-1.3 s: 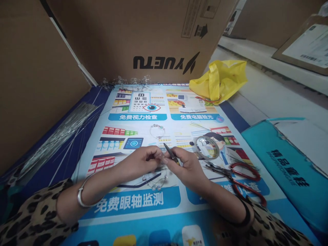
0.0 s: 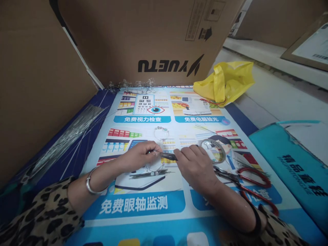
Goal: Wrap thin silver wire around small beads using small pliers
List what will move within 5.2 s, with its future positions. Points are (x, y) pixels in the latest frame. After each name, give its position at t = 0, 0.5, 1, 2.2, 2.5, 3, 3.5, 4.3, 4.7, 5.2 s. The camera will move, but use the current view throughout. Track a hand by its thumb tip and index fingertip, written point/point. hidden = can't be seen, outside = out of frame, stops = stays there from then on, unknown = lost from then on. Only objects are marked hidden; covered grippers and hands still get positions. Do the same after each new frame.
beaded silver wire ornament: (154, 165) (154, 164) (153, 166) (154, 165) (155, 164) (157, 165) (158, 165) (160, 164) (162, 163) (163, 164)
right hand: (179, 156)/(175, 152) (178, 158)/(177, 159) (178, 159)/(177, 161) (179, 160)/(179, 162) (180, 158)/(179, 161) (183, 160)/(179, 161) (180, 159)/(176, 157) (180, 160)/(178, 159) stops

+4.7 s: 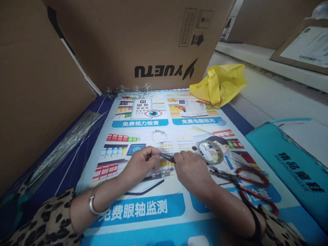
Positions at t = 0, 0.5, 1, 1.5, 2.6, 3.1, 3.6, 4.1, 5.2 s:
right hand: (181, 161)/(177, 162) (181, 161)/(178, 160) (180, 161)/(177, 161) (180, 162)/(175, 160) (172, 159)/(176, 152) (172, 161)/(175, 155) (172, 160)/(176, 155) (171, 161)/(175, 158) (169, 159)/(175, 155)

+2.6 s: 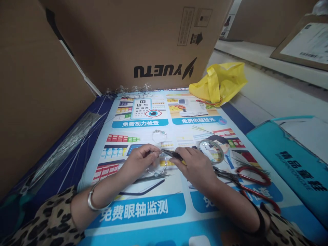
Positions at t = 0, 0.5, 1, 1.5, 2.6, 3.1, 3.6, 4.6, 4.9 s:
small dark pliers: (175, 155) (171, 156) (170, 156) (169, 156) (169, 154) (168, 155) (174, 153) (170, 158) (173, 154)
beaded silver wire ornament: (158, 164) (158, 165) (160, 164) (159, 164) (159, 162) (158, 163) (158, 163) (152, 173) (156, 174)
left hand: (160, 153)/(160, 155) (157, 154)/(159, 155) (158, 154)/(160, 155) (157, 154)/(157, 156) (157, 151)/(158, 155) (155, 152)/(157, 153) (158, 151)/(159, 154) (162, 154)/(160, 162) (154, 145)/(158, 153)
right hand: (172, 158)/(176, 152) (172, 161)/(175, 155) (172, 160)/(176, 155) (171, 161)/(175, 158) (170, 158)/(175, 155) (167, 158)/(173, 159) (172, 156)/(174, 155) (169, 162)/(172, 159) (171, 157)/(173, 154)

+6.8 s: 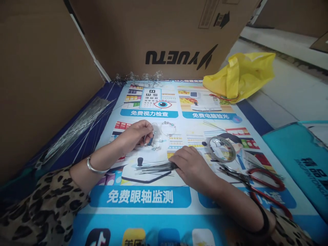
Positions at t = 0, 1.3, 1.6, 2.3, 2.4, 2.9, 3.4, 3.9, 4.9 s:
small dark pliers: (172, 165) (177, 162) (177, 161) (179, 149) (179, 149) (179, 147) stops
left hand: (155, 128)/(151, 132) (159, 147)/(165, 148) (156, 151)/(154, 158) (159, 148)/(160, 149) (159, 147)/(160, 148) (155, 142)/(159, 146) (167, 142)/(164, 144) stops
right hand: (175, 164)/(170, 162) (182, 162)/(179, 160) (182, 161)/(179, 159) (175, 152)/(183, 159) (175, 153)/(182, 159) (172, 151)/(175, 156) (172, 153)/(173, 155) (171, 155)/(172, 157) (170, 152)/(170, 154)

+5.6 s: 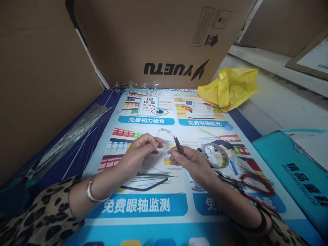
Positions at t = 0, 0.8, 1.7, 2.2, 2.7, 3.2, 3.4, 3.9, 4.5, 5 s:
small dark pliers: (180, 148) (170, 155) (169, 157) (169, 158) (172, 161) (174, 164) (172, 156) (166, 160) stops
thin silver wire strand: (165, 147) (159, 148) (158, 150) (159, 150) (161, 152) (161, 152) (161, 151) (161, 153) (155, 156) (155, 157)
left hand: (158, 142)/(156, 147) (155, 140)/(153, 142) (158, 142)/(152, 144) (160, 141)/(154, 144) (162, 145)/(157, 149) (162, 158)/(166, 162) (159, 142)/(155, 146) (160, 145)/(155, 148) (160, 146)/(158, 148) (160, 148)/(158, 149)
right hand: (173, 153)/(169, 155) (177, 153)/(174, 148) (176, 154)/(172, 150) (175, 156)/(173, 155) (174, 162)/(172, 159) (172, 167)/(168, 162) (176, 156)/(173, 150) (174, 157)/(168, 150) (173, 158)/(167, 150) (172, 159)/(166, 152)

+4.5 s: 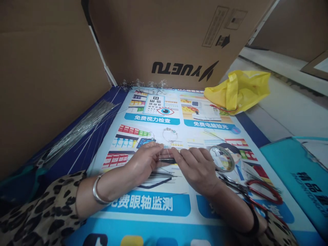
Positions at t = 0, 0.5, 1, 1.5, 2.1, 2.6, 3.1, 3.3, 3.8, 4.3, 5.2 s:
left hand: (166, 145)/(164, 147) (167, 147)/(164, 148) (168, 147)/(165, 149) (166, 146)/(163, 149) (167, 146)/(163, 149) (166, 146)/(164, 149) (167, 147)/(164, 149) (167, 147)/(164, 149) (167, 148)/(164, 149) (167, 146)/(162, 150) (172, 159)/(176, 160)
right hand: (178, 158)/(173, 150) (178, 159)/(171, 151) (178, 158)/(174, 153) (179, 158)/(175, 151) (178, 158)/(174, 152) (178, 157)/(174, 151) (178, 158)/(174, 151) (177, 158)/(174, 151) (178, 158)/(174, 153) (179, 157)/(175, 153) (181, 160)/(180, 161)

